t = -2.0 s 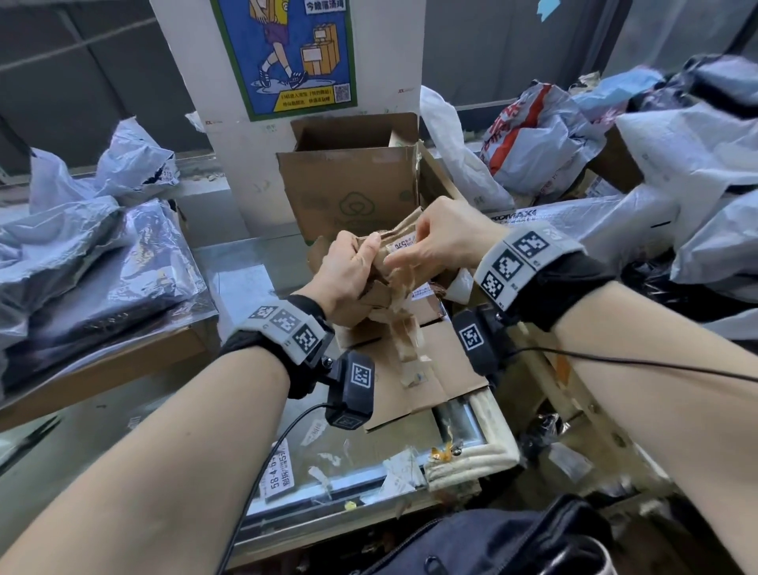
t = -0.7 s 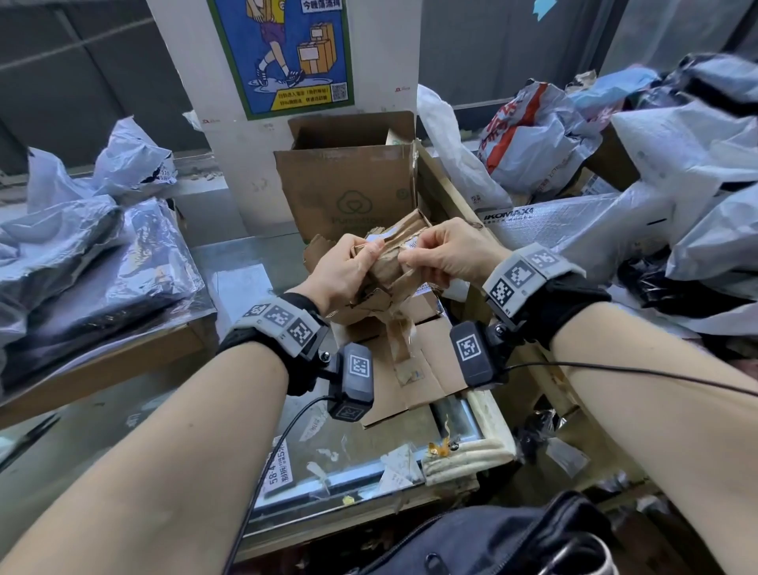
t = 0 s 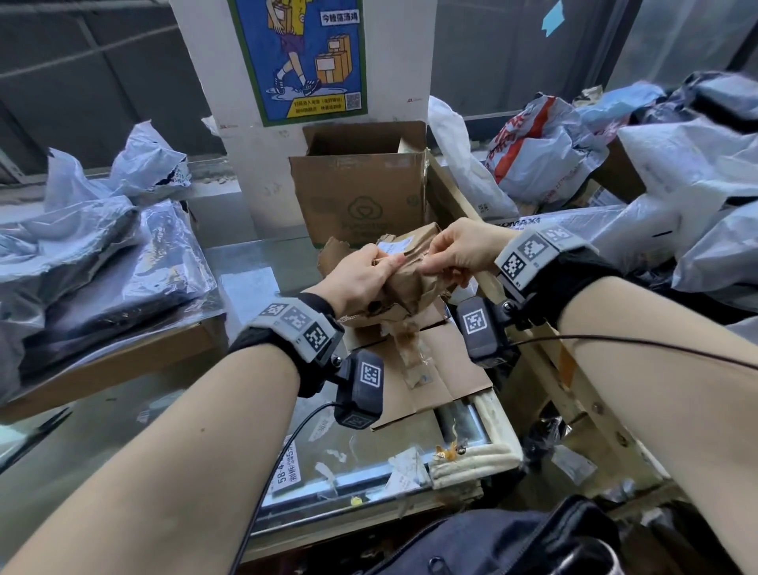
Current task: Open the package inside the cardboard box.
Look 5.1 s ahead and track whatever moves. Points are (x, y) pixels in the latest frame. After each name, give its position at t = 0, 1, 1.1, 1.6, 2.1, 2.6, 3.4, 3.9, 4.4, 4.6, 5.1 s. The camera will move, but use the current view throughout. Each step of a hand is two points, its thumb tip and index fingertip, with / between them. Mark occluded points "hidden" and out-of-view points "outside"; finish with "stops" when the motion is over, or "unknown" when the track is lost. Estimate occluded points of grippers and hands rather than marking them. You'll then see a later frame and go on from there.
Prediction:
small torn brown cardboard box: (393, 275) (369, 262) (364, 260) (374, 255) (382, 250) (385, 252) (399, 252) (401, 231) (394, 253) (394, 255) (395, 269)
left hand: (399, 251)/(390, 263) (344, 232)/(352, 247) (336, 229)/(344, 243) (359, 235)/(351, 247) (373, 197)/(349, 221) (342, 247)/(348, 177) (398, 204)/(382, 202) (398, 192)/(380, 187) (376, 198)/(360, 197) (375, 201)/(342, 172) (394, 211)/(379, 177)
right hand: (417, 269)/(434, 272) (435, 243)/(423, 242) (438, 248)/(429, 245) (455, 275)/(459, 278) (377, 270)/(403, 214) (415, 246)/(409, 248) (420, 252)/(431, 284) (416, 278)/(462, 256) (418, 317)/(412, 298) (424, 329)/(409, 298) (422, 309)/(419, 300)

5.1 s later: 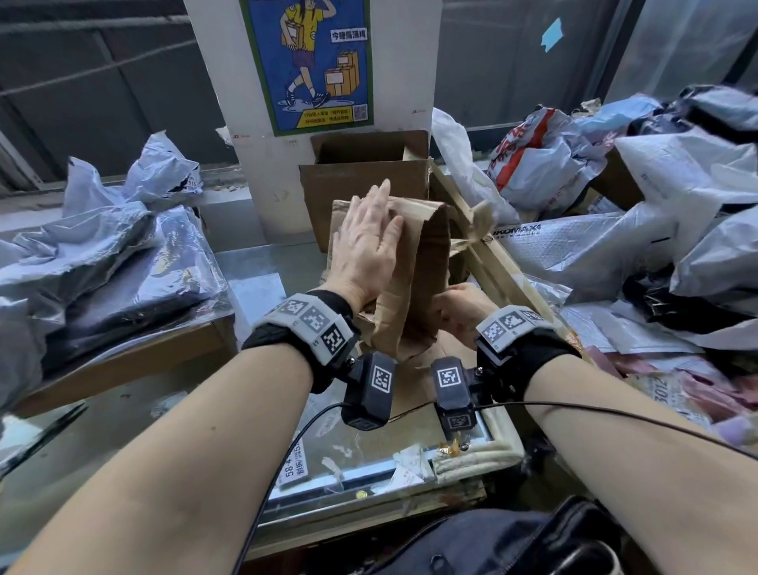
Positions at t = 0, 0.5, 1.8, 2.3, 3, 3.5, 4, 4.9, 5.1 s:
small torn brown cardboard box: (400, 270) (415, 277) (400, 273) (418, 262) (441, 258) (465, 246) (472, 257) (454, 274) (451, 280)
left hand: (400, 214)/(385, 183) (443, 256)/(425, 222) (371, 277)/(345, 277) (415, 279)/(383, 237) (459, 253)/(412, 238) (468, 239)/(441, 225) (460, 245)/(440, 217) (446, 227)/(436, 211) (443, 225)/(440, 208)
right hand: (426, 309)/(423, 301) (441, 254)/(430, 261) (417, 245)/(428, 218) (417, 255)/(405, 215) (441, 214)/(442, 198) (478, 195)/(472, 192) (485, 222)/(508, 191) (463, 219)/(463, 217) (456, 224)/(439, 216)

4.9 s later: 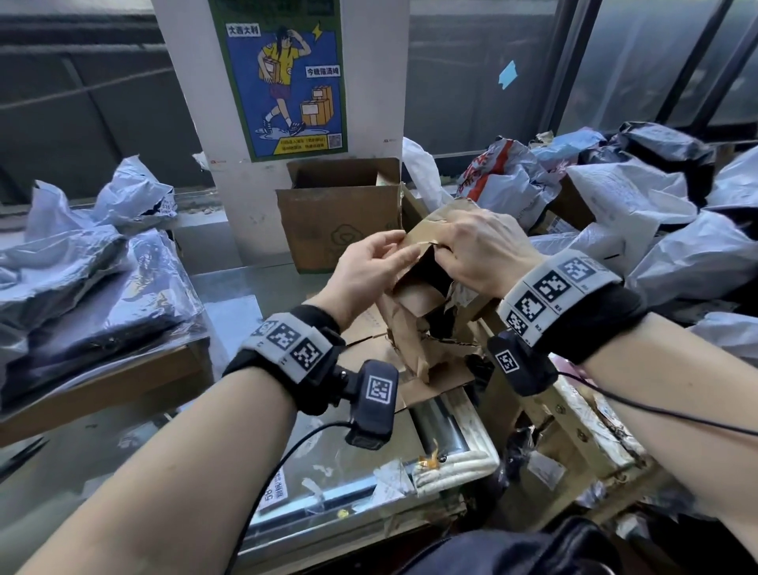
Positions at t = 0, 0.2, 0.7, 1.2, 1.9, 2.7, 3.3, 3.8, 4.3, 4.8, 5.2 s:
small torn brown cardboard box: (426, 290) (424, 297) (411, 310) (415, 317) (429, 325) (437, 318) (437, 316) (460, 273) (406, 212) (355, 289) (335, 329)
left hand: (417, 247)/(408, 233) (415, 246)/(412, 230) (398, 264)/(386, 275) (405, 270)/(395, 275) (444, 303)/(429, 273) (429, 284)/(428, 284) (404, 329)/(412, 337) (406, 391)/(403, 356) (401, 260)/(407, 274) (330, 282)/(320, 286) (308, 313)/(274, 334)
right hand: (432, 240)/(433, 238) (426, 245)/(410, 238) (408, 267)/(421, 267) (404, 284)/(426, 276) (423, 264)/(424, 267) (429, 247)/(436, 247) (414, 337)/(448, 283) (432, 243)/(462, 214) (411, 230)/(436, 193) (411, 293)/(415, 292) (387, 327)/(381, 291)

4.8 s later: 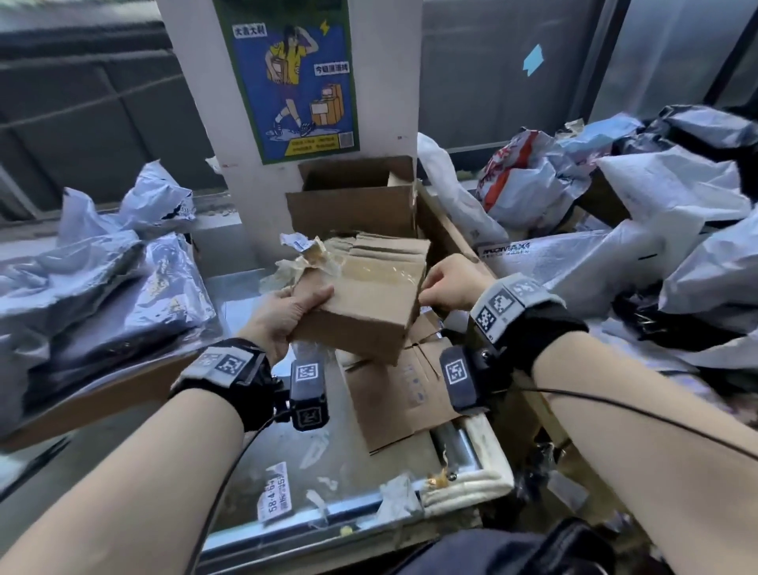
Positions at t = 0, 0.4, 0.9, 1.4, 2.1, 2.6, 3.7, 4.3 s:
small torn brown cardboard box: (361, 296) (342, 337) (339, 338) (346, 340) (347, 341) (348, 336) (348, 341) (334, 330)
left hand: (334, 290)/(325, 293) (314, 320)/(282, 340) (381, 322)/(340, 260) (380, 338)/(323, 279) (376, 340)/(330, 286) (376, 336)/(334, 286) (378, 343)/(334, 292) (281, 266)/(218, 264)
right hand: (419, 301)/(424, 300) (395, 335)/(390, 297) (384, 333)/(382, 298) (393, 334)/(384, 310) (383, 330)/(389, 335) (390, 323)/(404, 323) (381, 327)/(399, 324) (386, 303)/(390, 310)

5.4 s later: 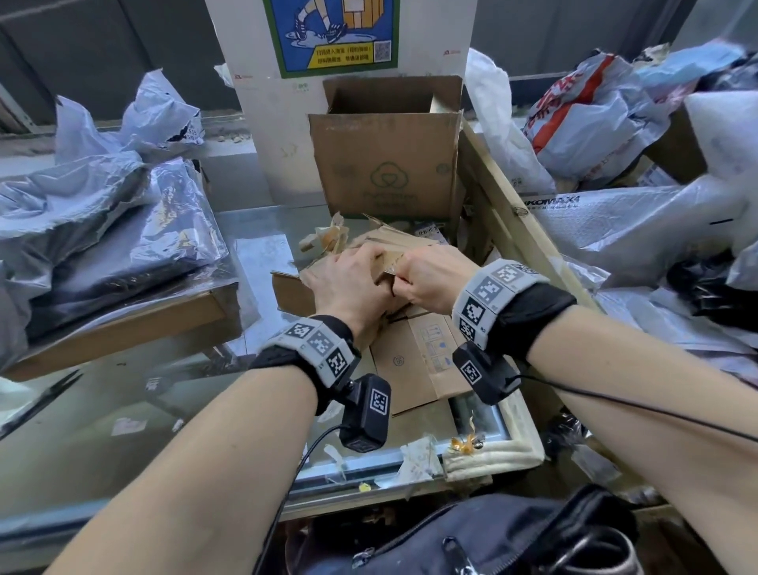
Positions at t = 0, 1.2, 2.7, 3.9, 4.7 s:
small torn brown cardboard box: (361, 279) (366, 281) (362, 280) (361, 290) (376, 282)
left hand: (388, 274)/(384, 249) (393, 276)/(376, 269) (383, 269)/(372, 265) (388, 310)/(377, 272) (408, 291)/(383, 250)
right hand: (395, 276)/(408, 288) (414, 254)/(414, 270) (402, 272)/(404, 259) (390, 294)/(404, 296) (407, 280)/(425, 274)

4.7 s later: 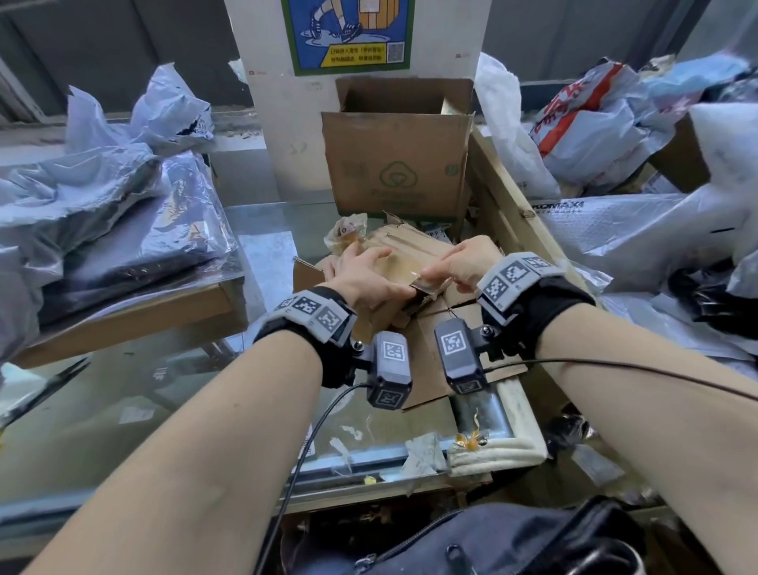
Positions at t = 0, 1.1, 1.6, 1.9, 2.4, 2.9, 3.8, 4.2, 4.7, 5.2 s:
left hand: (416, 288)/(392, 247) (420, 288)/(392, 254) (416, 293)/(409, 263) (414, 293)/(407, 256) (415, 295)/(401, 256) (417, 294)/(396, 254) (417, 292)/(395, 256) (416, 289)/(395, 249) (416, 290)/(385, 243) (415, 291)/(379, 243)
right hand: (416, 277)/(433, 272) (410, 270)/(430, 263) (412, 301)/(412, 270) (419, 269)/(415, 266) (418, 256)/(423, 257) (411, 286)/(403, 259) (399, 264)/(414, 267) (405, 247)/(417, 259) (388, 270)/(408, 256) (390, 255)/(403, 273)

